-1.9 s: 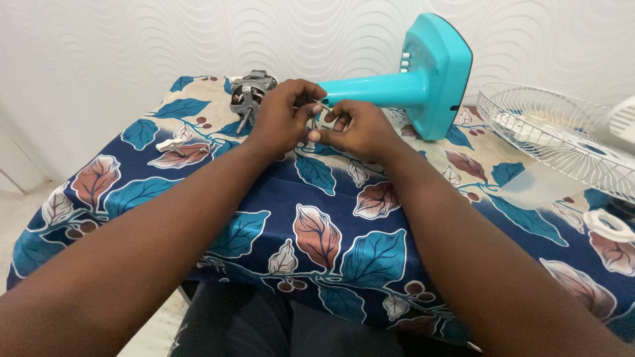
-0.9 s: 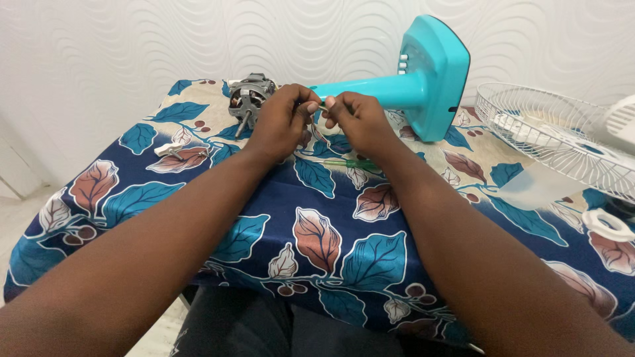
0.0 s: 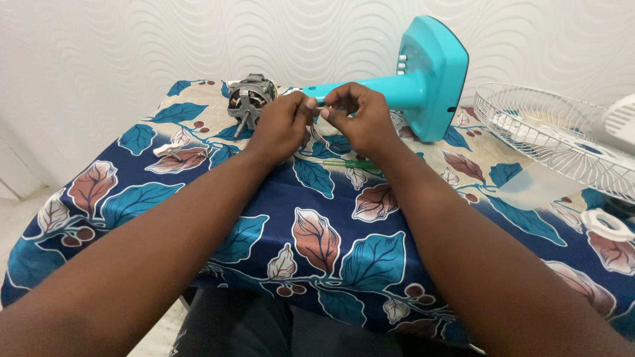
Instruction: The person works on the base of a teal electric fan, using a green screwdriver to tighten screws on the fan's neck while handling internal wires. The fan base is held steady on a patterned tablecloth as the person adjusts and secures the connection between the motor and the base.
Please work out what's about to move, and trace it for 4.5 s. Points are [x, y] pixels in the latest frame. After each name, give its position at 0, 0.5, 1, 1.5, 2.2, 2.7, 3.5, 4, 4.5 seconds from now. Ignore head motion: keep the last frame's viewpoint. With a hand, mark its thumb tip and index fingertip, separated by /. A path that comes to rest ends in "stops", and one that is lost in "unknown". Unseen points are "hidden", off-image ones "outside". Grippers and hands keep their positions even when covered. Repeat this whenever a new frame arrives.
metal bolt: [320, 107] [321, 98] [318, 100] [320, 104] [318, 107] [324, 100] [314, 89] [309, 83] hidden
left hand: [312, 101]/[311, 114] [326, 118]/[310, 128] [322, 113]/[307, 99] [313, 100]/[306, 122] [312, 97]/[310, 123] [318, 124]/[310, 126] [322, 108]/[323, 95] [309, 73]/[309, 64] [314, 85]/[315, 79]
right hand: [323, 112]/[328, 103] [330, 102]/[331, 99] [328, 104]/[329, 100] [324, 108]/[324, 101] [324, 112]/[327, 104] [338, 103]/[336, 97] [322, 101]/[325, 100] [343, 92]/[345, 93] [344, 91]/[346, 93]

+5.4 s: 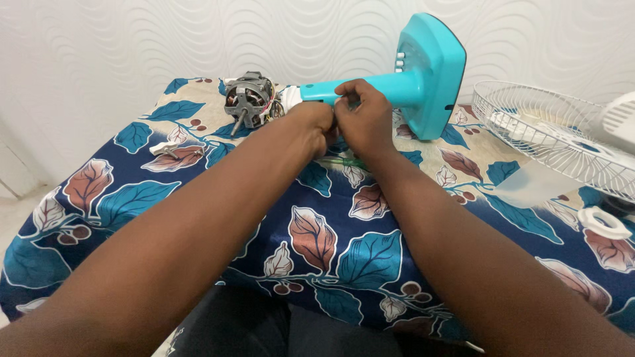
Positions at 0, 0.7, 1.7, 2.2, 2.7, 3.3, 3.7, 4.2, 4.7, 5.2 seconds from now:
green screwdriver: [346, 162] [346, 162] [346, 162] [346, 162] [346, 162] [346, 162] [346, 162] [362, 78] [321, 45] [313, 43]
teal fan stand with motor: [401, 87] [401, 87] [401, 87] [400, 86] [397, 88] [397, 89] [397, 89] [395, 103] [406, 83] [372, 95]
left hand: [329, 106]/[329, 109] [310, 107]/[315, 111] [291, 90]/[302, 99] [294, 92]/[305, 97] [298, 95]/[304, 98] [298, 94]/[304, 102] [299, 93]/[304, 104] [299, 94]/[302, 102] [300, 92]/[306, 98] [301, 93]/[306, 98]
right hand: [340, 101]/[340, 92] [340, 101]/[339, 94] [337, 102]/[336, 96] [320, 99]/[317, 83] [315, 112]/[310, 87] [328, 115]/[311, 85] [344, 144]/[352, 137] [353, 99]/[353, 86] [313, 38]/[316, 37] [309, 41]/[304, 27]

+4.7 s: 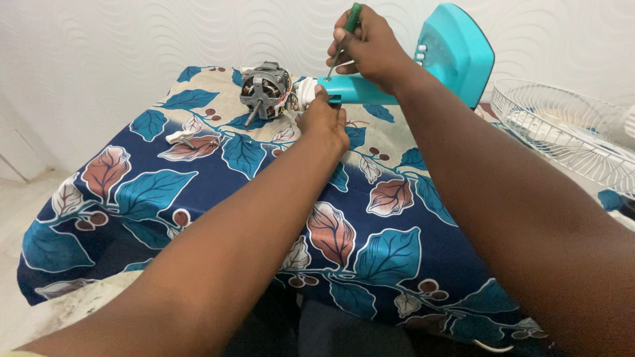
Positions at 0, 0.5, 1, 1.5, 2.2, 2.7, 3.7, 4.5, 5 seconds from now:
green screwdriver: [344, 38] [336, 36] [334, 34] [328, 35] [330, 39] [329, 40] [328, 41] [339, 41] [335, 41]
teal fan stand with motor: [432, 79] [395, 91] [396, 88] [394, 88] [393, 89] [432, 70] [427, 77] stops
right hand: [337, 30]/[339, 29] [332, 33]/[327, 19] [333, 30]/[328, 14] [328, 37]/[317, 11] [322, 25]/[319, 17] [316, 24]/outside [323, 41]/[320, 40] [323, 54]/[341, 7] [329, 36]/outside

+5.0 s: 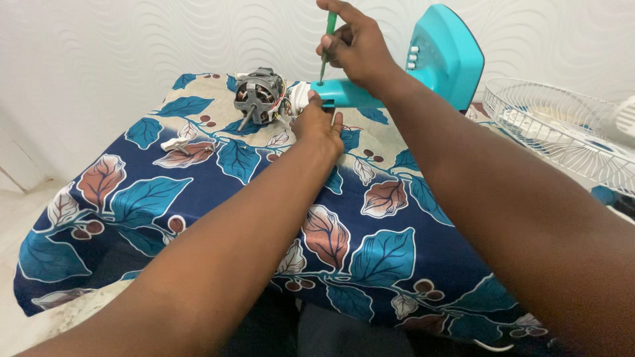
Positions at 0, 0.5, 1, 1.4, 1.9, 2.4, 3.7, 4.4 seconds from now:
green screwdriver: [327, 45] [325, 46] [326, 47] [324, 47] [326, 53] [358, 58] [306, 47] [311, 44]
left hand: [312, 91]/[316, 96] [312, 92]/[315, 96] [313, 92]/[316, 96] [311, 92]/[316, 97] [310, 92]/[316, 97] [312, 93]/[316, 98] [306, 26]/[302, 24] [318, 26]/[312, 20]
right hand: [321, 40]/outside [318, 38]/[317, 7] [314, 44]/[319, 9] [316, 41]/[320, 6] [318, 66]/[324, 60] [342, 67]/[351, 61] [333, 88]/[330, 102] [326, 89]/[326, 95]

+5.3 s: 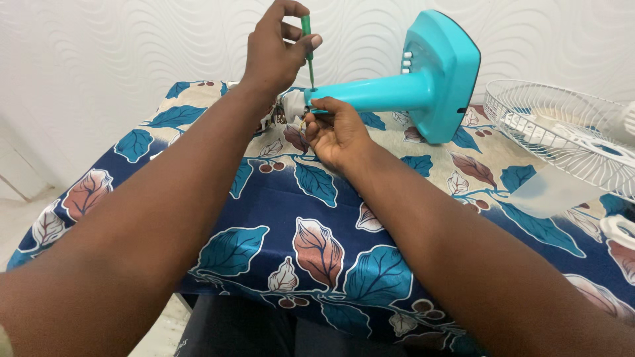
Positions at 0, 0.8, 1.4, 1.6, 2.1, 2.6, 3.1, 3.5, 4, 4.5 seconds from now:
left hand: [318, 40]/[306, 17] [303, 26]/[310, 14] [310, 20]/[313, 12] [301, 24]/[309, 11] [306, 27]/[307, 8] [322, 33]/[315, 13] [314, 35]/[309, 14] [309, 39]/[312, 8] [319, 35]/[315, 11] [323, 34]/[315, 15]

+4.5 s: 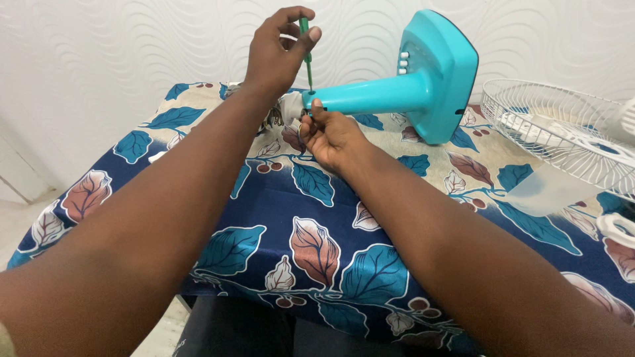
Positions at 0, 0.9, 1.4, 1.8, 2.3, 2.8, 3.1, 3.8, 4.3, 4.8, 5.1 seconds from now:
green screwdriver: [308, 55] [308, 54] [308, 54] [306, 55] [304, 67] [310, 79] [311, 79] [311, 85] [310, 75] [311, 84] hidden
left hand: [318, 36]/[310, 17] [312, 31]/[312, 13] [313, 33]/[313, 16] [312, 29]/[315, 16] [296, 8]/[310, 18] outside/[301, 33] [319, 5]/[300, 28] outside/[312, 29] outside/[302, 29] [300, 5]/[319, 14] outside/[318, 33]
right hand: [313, 98]/[309, 108] [313, 99]/[309, 108] [313, 100]/[309, 109] [315, 100]/[310, 110] [319, 93]/[311, 106] stops

